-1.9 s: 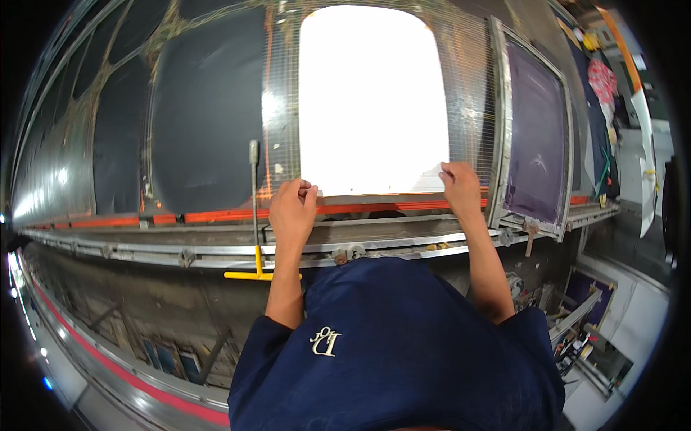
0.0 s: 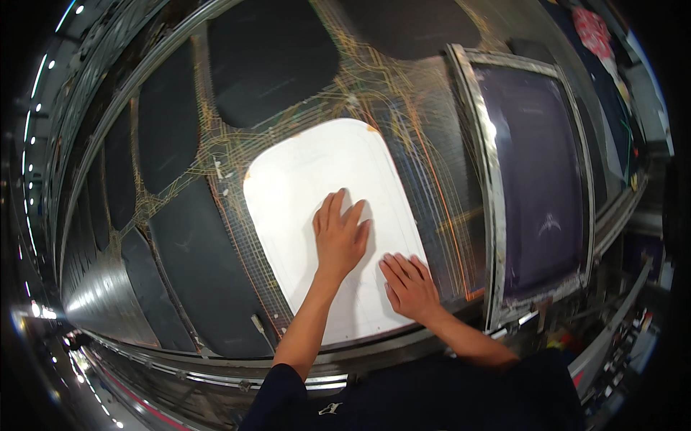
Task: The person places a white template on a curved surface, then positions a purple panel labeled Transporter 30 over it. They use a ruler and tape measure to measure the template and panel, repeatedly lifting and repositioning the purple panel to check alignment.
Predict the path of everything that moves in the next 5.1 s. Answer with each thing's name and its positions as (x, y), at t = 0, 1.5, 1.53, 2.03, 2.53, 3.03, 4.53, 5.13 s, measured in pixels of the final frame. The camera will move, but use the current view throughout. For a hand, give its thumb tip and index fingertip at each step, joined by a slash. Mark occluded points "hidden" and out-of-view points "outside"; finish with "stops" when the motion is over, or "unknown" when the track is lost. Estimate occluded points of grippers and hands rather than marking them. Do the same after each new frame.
left hand: (364, 223)/(361, 202) (289, 172)/(264, 164) (290, 174)/(266, 166) (293, 172)/(262, 159) (307, 172)/(282, 151) (369, 164)/(350, 132) (326, 291)/(320, 280) (493, 268)/(457, 253)
right hand: (391, 285)/(383, 263) (405, 287)/(401, 266) (405, 287)/(401, 266) (404, 287)/(399, 267) (397, 286)/(389, 264) (386, 283)/(382, 258) (471, 259)/(471, 238) (576, 201)/(581, 195)

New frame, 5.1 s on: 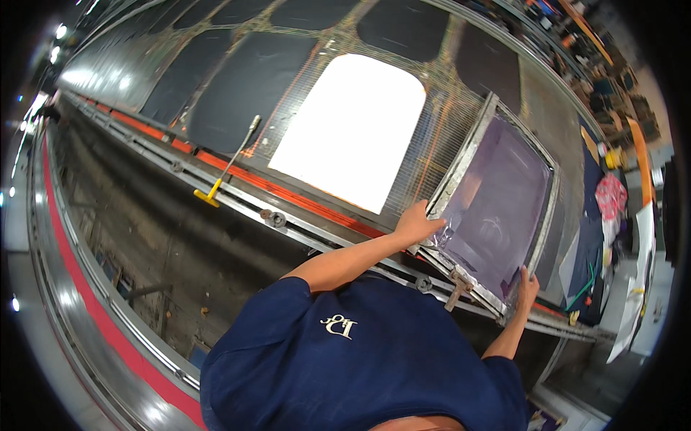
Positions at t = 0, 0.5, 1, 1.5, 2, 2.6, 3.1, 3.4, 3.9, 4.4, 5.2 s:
purple printing screen in metal frame: (499, 203) (407, 119) (377, 130) (365, 129) stops
T-handle socket wrench with yellow grip: (230, 164) (230, 164) (230, 164) (242, 155) (242, 174) (225, 191) (219, 193) (217, 197) (212, 202) (211, 211) (216, 204)
left hand: (441, 224)/(418, 204) (321, 161)/(309, 146) (252, 156)/(241, 147) (238, 161)/(239, 158) (243, 179)/(239, 171) (230, 191)/(223, 187) (228, 194)/(222, 196) (225, 197)/(219, 199) (222, 204)/(212, 203) (220, 214)/(210, 208) (224, 208)/(215, 200)
right hand: (522, 266)/(527, 273) (454, 195)/(475, 195) (419, 199)/(444, 194) (404, 198)/(430, 192) (412, 175)/(429, 165) (386, 91)/(389, 91) (422, 109)/(430, 93) (380, 102)/(389, 85) (380, 105)/(388, 88) (381, 104)/(386, 89) (358, 100)/(363, 84)

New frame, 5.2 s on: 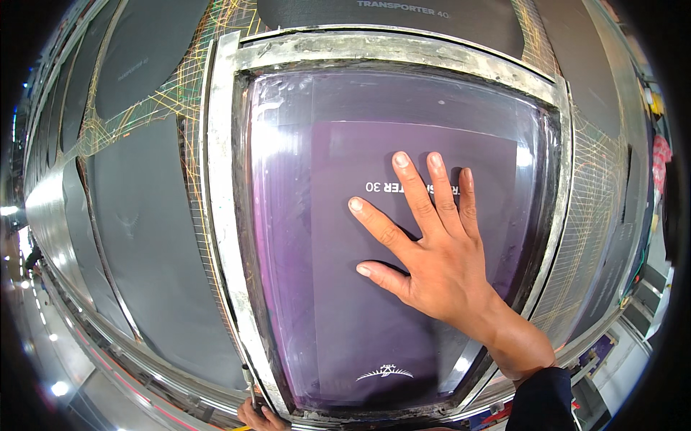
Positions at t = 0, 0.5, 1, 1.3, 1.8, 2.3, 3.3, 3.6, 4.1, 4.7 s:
left hand: (265, 405)/(248, 396) (261, 405)/(247, 399) (258, 404)/(244, 397) (260, 385)/(243, 375) (255, 395)/(243, 389) (251, 397)/(239, 388) (255, 397)/(246, 389) (257, 397)/(248, 391) (251, 399)/(237, 388) (247, 394)/(233, 384)
right hand: (365, 271)/(358, 212) (414, 272)/(420, 213) (411, 277)/(420, 216) (428, 240)/(437, 183) (387, 388)/(385, 367) (384, 388)/(382, 368) (390, 383)/(388, 364) (390, 383)/(390, 362) (394, 383)/(393, 367) (413, 402)/(414, 397)

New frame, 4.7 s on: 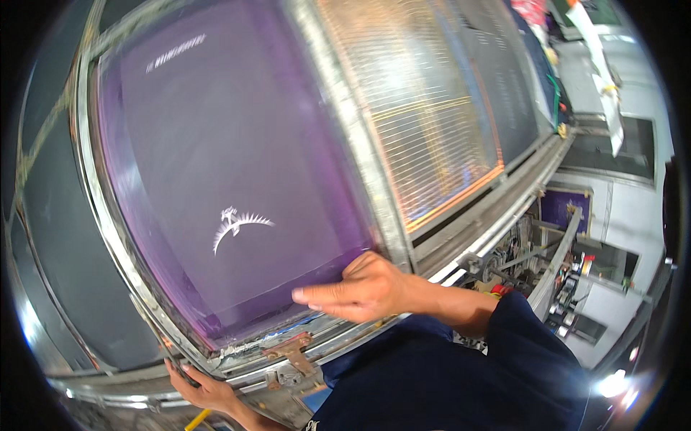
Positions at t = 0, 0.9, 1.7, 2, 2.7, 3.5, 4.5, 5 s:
purple printing screen in metal frame: (221, 156) (359, 81) (357, 95) (376, 105) (378, 108) (378, 108) (380, 101) (368, 81)
left hand: (183, 367)/(167, 360) (216, 292)/(191, 284) (275, 167)/(248, 160) (300, 177)/(270, 165) (425, 222)/(412, 181) (420, 223)/(404, 186) (420, 209)/(415, 175) (222, 358)/(201, 357)
right hand: (326, 284)/(307, 264) (496, 108)/(501, 71) (470, 124)/(476, 93) (480, 141)/(488, 111) (445, 202)/(433, 170) (446, 204)/(433, 171) (487, 122)/(495, 100) (462, 114)/(476, 95)

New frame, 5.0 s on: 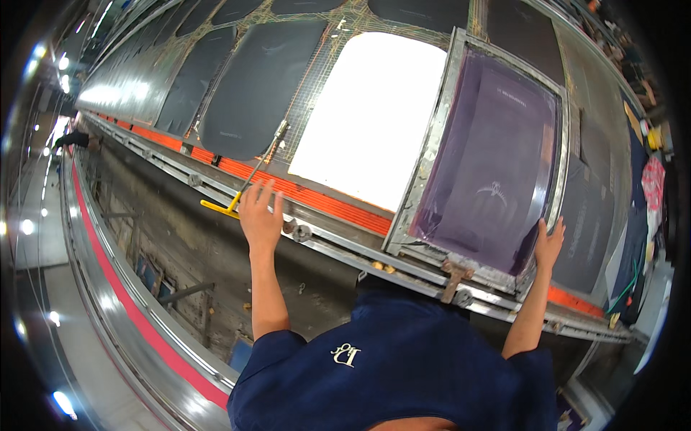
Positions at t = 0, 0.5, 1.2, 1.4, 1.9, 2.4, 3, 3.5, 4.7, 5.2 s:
purple printing screen in metal frame: (497, 159) (508, 172) stops
left hand: (283, 195)/(274, 181) (265, 196)/(257, 180) stops
right hand: (540, 221)/(560, 217) (549, 230)/(563, 232) stops

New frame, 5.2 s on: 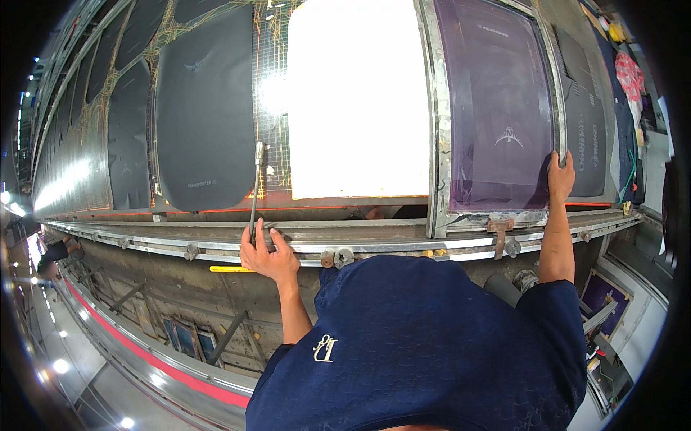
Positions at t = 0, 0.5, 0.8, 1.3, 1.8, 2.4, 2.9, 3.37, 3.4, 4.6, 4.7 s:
purple printing screen in metal frame: (502, 102) (501, 101) (506, 87) (372, 75) (376, 92) (372, 99) stops
T-handle socket wrench with yellow grip: (255, 205) (255, 204) (253, 205) (249, 205) (240, 204) (249, 207) stops
left hand: (271, 231)/(261, 220) (271, 230)/(259, 218) (270, 227)/(254, 217) (248, 226)/(238, 212) (242, 234)/(233, 220) (366, 182)/(367, 156) (361, 185)/(360, 160) stops
right hand: (554, 151)/(568, 150) (555, 150)/(569, 150) (579, 150)/(592, 145) (468, 134)/(490, 120) (468, 149)/(488, 135) (465, 157)/(472, 131) (388, 194)/(391, 162) stops

